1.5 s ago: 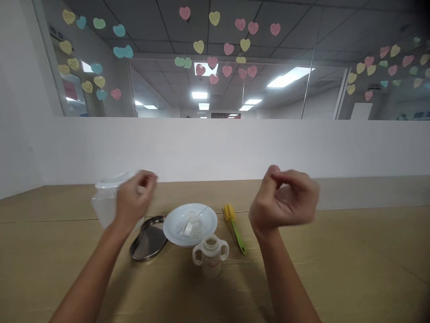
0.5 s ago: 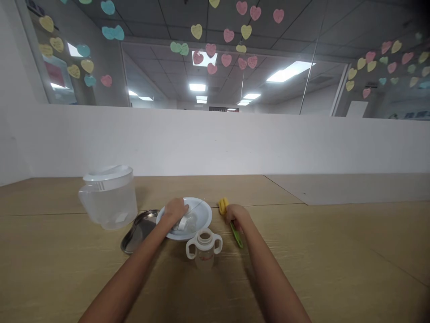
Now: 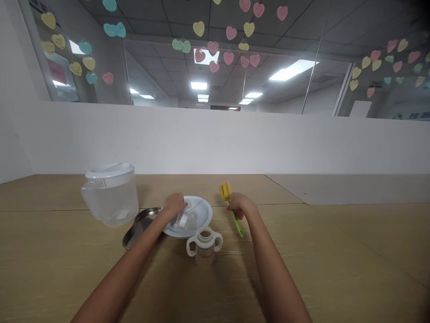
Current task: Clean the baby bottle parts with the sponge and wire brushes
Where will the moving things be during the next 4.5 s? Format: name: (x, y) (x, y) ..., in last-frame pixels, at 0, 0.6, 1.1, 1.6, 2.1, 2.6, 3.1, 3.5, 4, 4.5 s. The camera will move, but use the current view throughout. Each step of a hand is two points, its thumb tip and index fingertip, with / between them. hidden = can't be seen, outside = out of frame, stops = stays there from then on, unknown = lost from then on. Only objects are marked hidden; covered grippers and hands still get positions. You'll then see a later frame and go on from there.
yellow sponge brush with green handle: (232, 208) (201, 198) (199, 194) (199, 196) (200, 196) (203, 200) (208, 198) (209, 198) stops
bottle straw with white weight: hidden (160, 186) (161, 185) (161, 184) (162, 183) (148, 210) (137, 223) (136, 232) (135, 231) (132, 231)
clear plastic bottle cap: (191, 221) (191, 221) (191, 221) (191, 221) (191, 221) (191, 221) (191, 221) (191, 221) (191, 221) (183, 204)
left hand: (185, 204)/(183, 205) (178, 181)/(176, 187) (175, 179)/(174, 193) (174, 178)/(175, 187) (176, 185)/(175, 185) (166, 183)/(160, 192) (153, 209)/(147, 213) (154, 219)/(149, 221) (174, 203)/(169, 207) (194, 218)/(190, 214)
right hand: (229, 211)/(232, 212) (199, 199)/(204, 203) (195, 196)/(201, 204) (195, 197)/(202, 206) (195, 195)/(202, 205) (199, 201)/(206, 209) (205, 200)/(218, 211) (207, 200)/(219, 210) (211, 198)/(222, 208) (210, 198)/(221, 208)

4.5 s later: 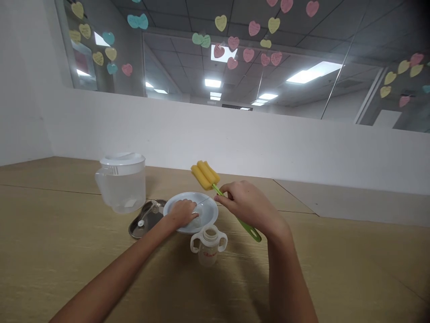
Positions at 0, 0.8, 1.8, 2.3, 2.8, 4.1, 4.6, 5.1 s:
yellow sponge brush with green handle: (221, 194) (222, 187) (220, 185) (217, 186) (219, 187) (225, 178) stops
clear plastic bottle cap: (193, 202) (182, 164) (197, 182) (192, 181) (192, 185) (158, 207) (158, 209) (158, 212)
left hand: (199, 214)/(195, 210) (180, 163)/(180, 156) (194, 175)/(192, 184) (194, 184)/(187, 182) (198, 192)/(195, 176) (160, 209)/(163, 200) (184, 197)/(187, 187) (185, 221)/(197, 213)
right hand: (220, 196)/(231, 207) (224, 188)/(232, 204) (222, 186)/(220, 192) (218, 187)/(212, 189) (220, 189)/(214, 189) (226, 182)/(221, 181) stops

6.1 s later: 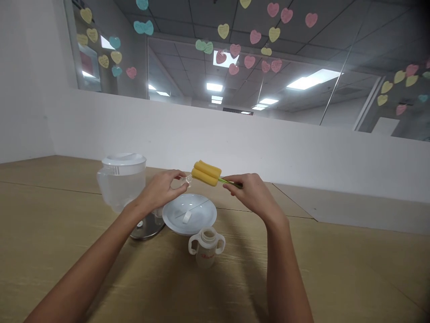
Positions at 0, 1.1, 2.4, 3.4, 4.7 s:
clear silicone nipple: (186, 180) (182, 171) (189, 176) (191, 182) hidden
left hand: (188, 184)/(187, 179) (184, 172)/(189, 168) (189, 175)/(189, 181) (194, 182)/(190, 184) unknown
right hand: (227, 184)/(221, 186) (231, 183)/(225, 185) (224, 189)/(228, 201) (222, 189)/(225, 196) (230, 185)/(226, 190)

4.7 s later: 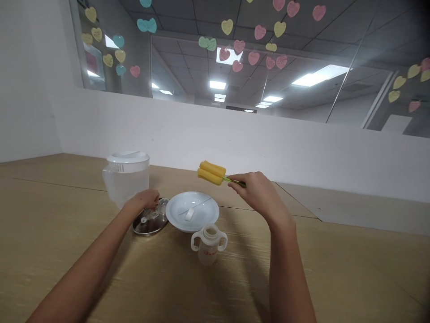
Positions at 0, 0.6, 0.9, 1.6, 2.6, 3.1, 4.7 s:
yellow sponge brush with green handle: (230, 180) (227, 181) (228, 185) (224, 182) (228, 180) (215, 190) (237, 189)
white screw collar ring: (189, 214) (189, 213) (190, 189) (185, 174) (182, 174) hidden (152, 211)
right hand: (232, 183)/(229, 188) (230, 184)/(225, 187) (230, 187)/(226, 191) (226, 185)/(219, 183) (228, 183)/(229, 196) (220, 193)/(217, 200) (239, 191)/(240, 202)

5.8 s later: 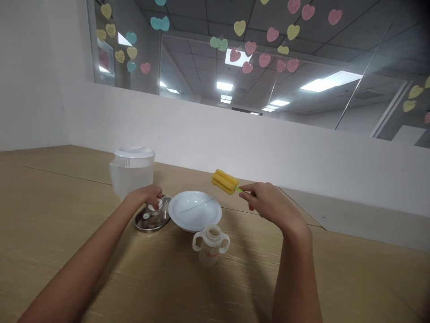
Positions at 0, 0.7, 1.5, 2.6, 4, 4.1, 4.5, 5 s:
yellow sponge brush with green handle: (242, 191) (241, 193) (238, 200) (249, 187) (206, 189) (203, 187) (204, 184) (205, 183)
baby bottle with white handles: (210, 246) (210, 246) (210, 246) (193, 186) (190, 175) (183, 172) (183, 178) (183, 180)
left hand: (156, 210)/(160, 200) (156, 216)/(166, 196) (185, 207)/(187, 191) (207, 201)/(204, 174) (193, 182)/(203, 176) (190, 179)/(198, 171) (188, 184)/(194, 173) (189, 188)/(196, 174)
right hand: (244, 194)/(246, 206) (243, 196)/(238, 200) (240, 201)/(235, 201) (252, 191)/(247, 202) (202, 189)/(203, 196) (201, 190)/(205, 194) (216, 191)/(210, 197) (209, 183)/(208, 187)

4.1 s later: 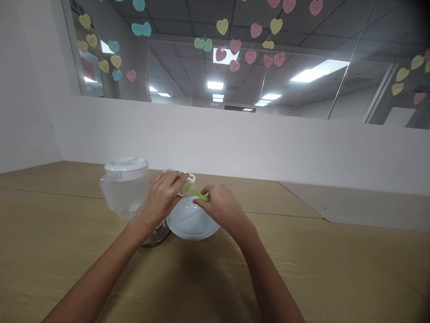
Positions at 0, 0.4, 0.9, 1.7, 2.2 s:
yellow sponge brush with green handle: (200, 196) (200, 192) (201, 192) (226, 176) (259, 166)
baby bottle with white handles: (177, 182) (179, 188) (179, 190) (170, 185) (187, 194)
left hand: (185, 189)/(193, 179) (184, 193)/(189, 182) (186, 197)/(191, 182) (179, 192)/(182, 178) (194, 201)/(203, 201)
right hand: (198, 199)/(202, 203) (213, 199)/(208, 205) (205, 192)/(205, 196) (249, 175)/(246, 169) (281, 166)/(277, 161)

